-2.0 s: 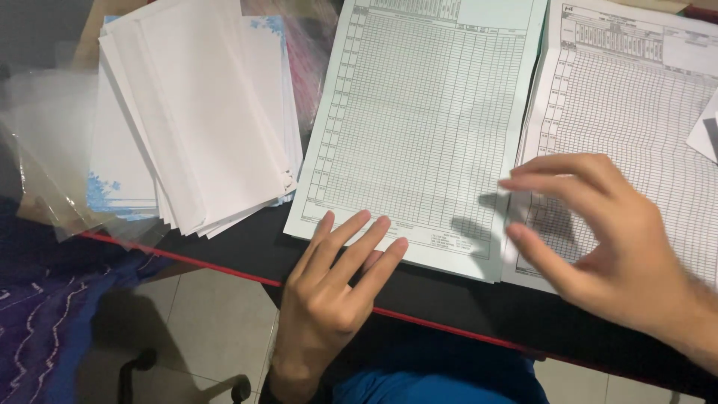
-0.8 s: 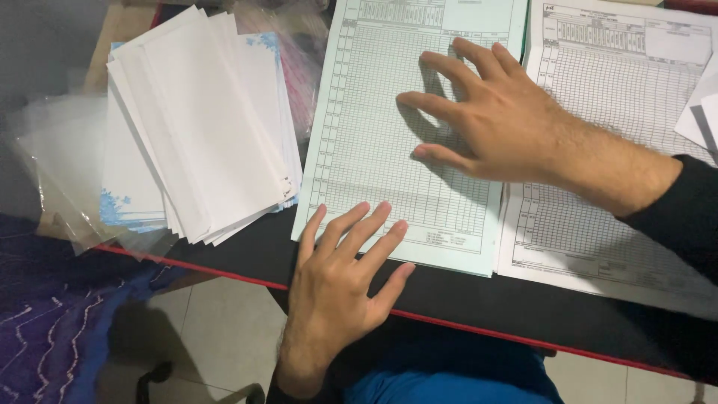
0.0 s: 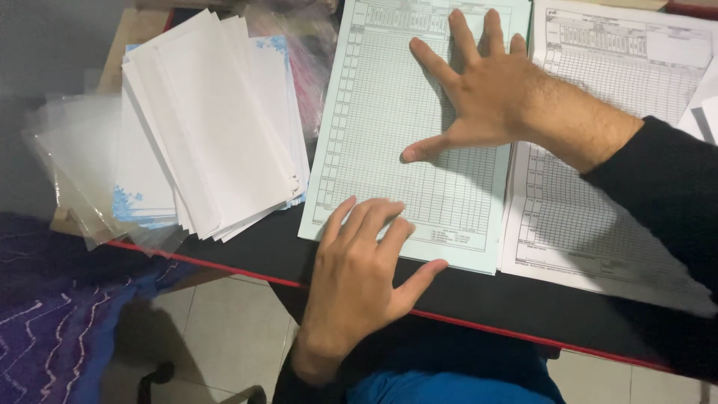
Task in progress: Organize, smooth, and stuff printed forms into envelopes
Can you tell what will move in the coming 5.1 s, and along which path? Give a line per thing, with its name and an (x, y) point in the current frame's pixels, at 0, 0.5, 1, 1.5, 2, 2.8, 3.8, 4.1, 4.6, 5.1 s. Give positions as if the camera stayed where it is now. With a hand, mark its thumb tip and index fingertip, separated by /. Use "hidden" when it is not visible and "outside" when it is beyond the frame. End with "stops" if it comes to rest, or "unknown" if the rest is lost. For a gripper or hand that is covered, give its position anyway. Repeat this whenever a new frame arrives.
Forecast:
white envelope with blue-printed flap strip: hidden hidden hidden outside outside outside outside outside outside (689, 260)
left hand: (443, 259)/(410, 219) (442, 240)/(409, 157) (461, 262)/(426, 163) (461, 264)/(440, 168) (527, 304)/(527, 198) (644, 148)/(663, 89) (676, 155)/(682, 69) (692, 153)/(696, 65) outside (642, 332)/(654, 244)
right hand: (405, 159)/(412, 41) (409, 179)/(413, 69) (450, 212)/(437, 58) (485, 160)/(496, 74) (598, 302)/(614, 203) (592, 299)/(615, 208) outside outside outside (686, 311)/outside

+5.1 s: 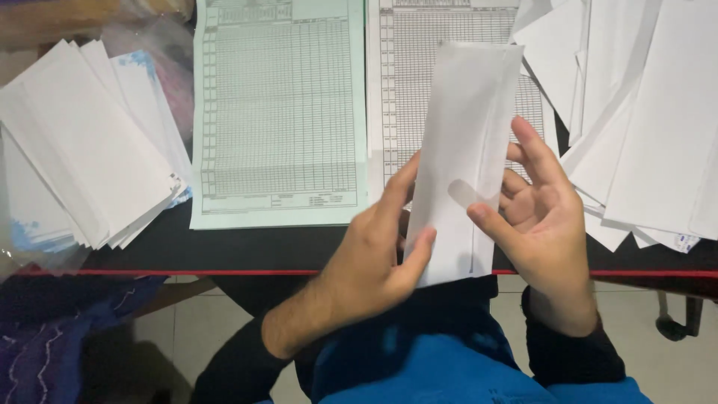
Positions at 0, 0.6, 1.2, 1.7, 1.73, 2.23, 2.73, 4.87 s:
white envelope with blue-printed flap strip: (464, 163) (404, 213) (382, 214) (395, 214) (395, 216) (355, 221) (279, 201) (97, 145)
creased white printed grid form: hidden hidden hidden hidden hidden (451, 198) (480, 168) (480, 168)
left hand: (433, 230)/(425, 154) (382, 253)/(373, 276) (347, 234)/(345, 192) (352, 248)/(353, 198) (352, 248)/(355, 198) (313, 238)/(317, 199) (257, 247)/(207, 215) (187, 199)/(131, 175)
right hand: (475, 206)/(521, 117) (412, 236)/(413, 177) (432, 214)/(448, 182) (425, 222)/(423, 188) (425, 223)/(424, 191) (467, 194)/(475, 200) (484, 193)/(503, 148) (486, 215)/(482, 193)

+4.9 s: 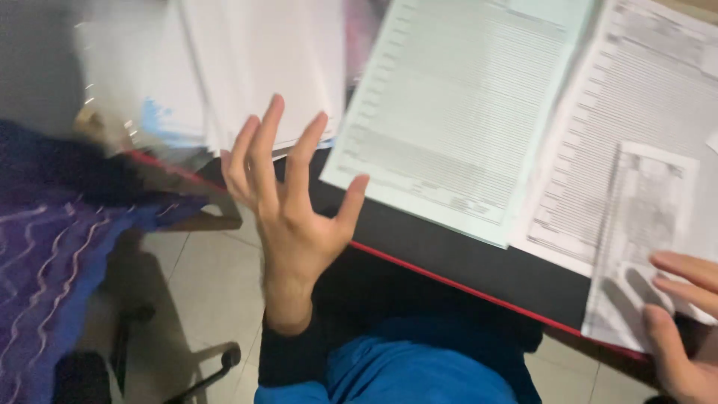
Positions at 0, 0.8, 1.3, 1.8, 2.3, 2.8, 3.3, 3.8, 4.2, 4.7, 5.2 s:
creased white printed grid form: (642, 245) (635, 250) (632, 251) (660, 253) (636, 256) (544, 233) (584, 231) (585, 217) (510, 197) (494, 185) (488, 188)
left hand: (366, 171)/(325, 124) (661, 322)/(658, 330) (661, 372)/(697, 311) (684, 347)/(670, 249) (665, 353)/(658, 280) (571, 302)/(563, 244) (560, 330)/(522, 247) (472, 278)/(476, 217) (396, 210)/(394, 170) (555, 331)/(578, 270) (572, 297)/(571, 301)
right hand: (654, 308)/(658, 283) (694, 299)/outside (665, 305)/(714, 275) (645, 313)/(695, 279) (673, 315)/(712, 263) (586, 304)/(602, 259) (658, 290)/(659, 304) (710, 282)/outside (650, 261)/(679, 249) (644, 280)/(638, 239) (576, 258)/(577, 203)

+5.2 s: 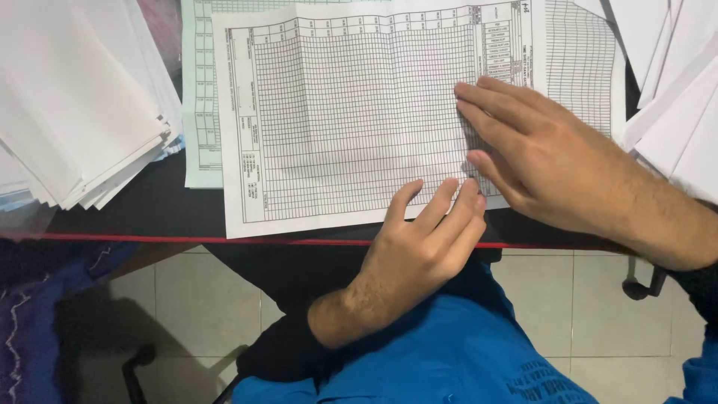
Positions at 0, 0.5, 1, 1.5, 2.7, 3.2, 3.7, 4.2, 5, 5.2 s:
creased white printed grid form: (379, 118) (378, 119) (375, 117) (372, 116) (384, 119) (383, 119) (388, 119) (399, 115) (401, 75) (428, 41)
left hand: (470, 206)/(472, 210) (480, 239)/(474, 209) (427, 241)/(396, 174) (413, 237)/(400, 182) (325, 208)/(297, 39) (320, 220)/(297, 38) (322, 224)/(302, 30) (370, 88)/(344, 5) outside outside
right hand: (470, 163)/(455, 103) (470, 149)/(456, 10) (468, 163)/(411, 29) (339, 151)/(283, 118) (391, 166)/(356, 49) (497, 221)/(470, 55) (499, 221)/(474, 61) (500, 215)/(493, 53) (649, 27)/outside (654, 38)/outside

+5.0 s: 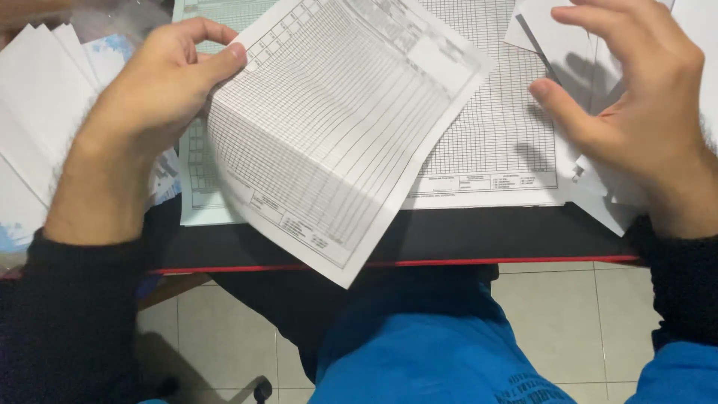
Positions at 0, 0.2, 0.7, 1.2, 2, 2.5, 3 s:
creased white printed grid form: (342, 123) (361, 95) (393, 89) (390, 81) (393, 79) (394, 80) (408, 79)
left hand: (245, 50)/(245, 50) (274, 73)/(258, 38) (355, 132)/(310, 60) (356, 135)/(311, 54) (356, 134)/(311, 47) (354, 137)/(312, 50) (371, 134)/(323, 46)
right hand: (533, 79)/(559, 15) (538, 89)/(562, 34) (535, 75)/(531, 45) (477, 41)/(474, 33) (482, 51)/(495, 32) (489, 49)/(497, 14) (506, 38)/(525, 22)

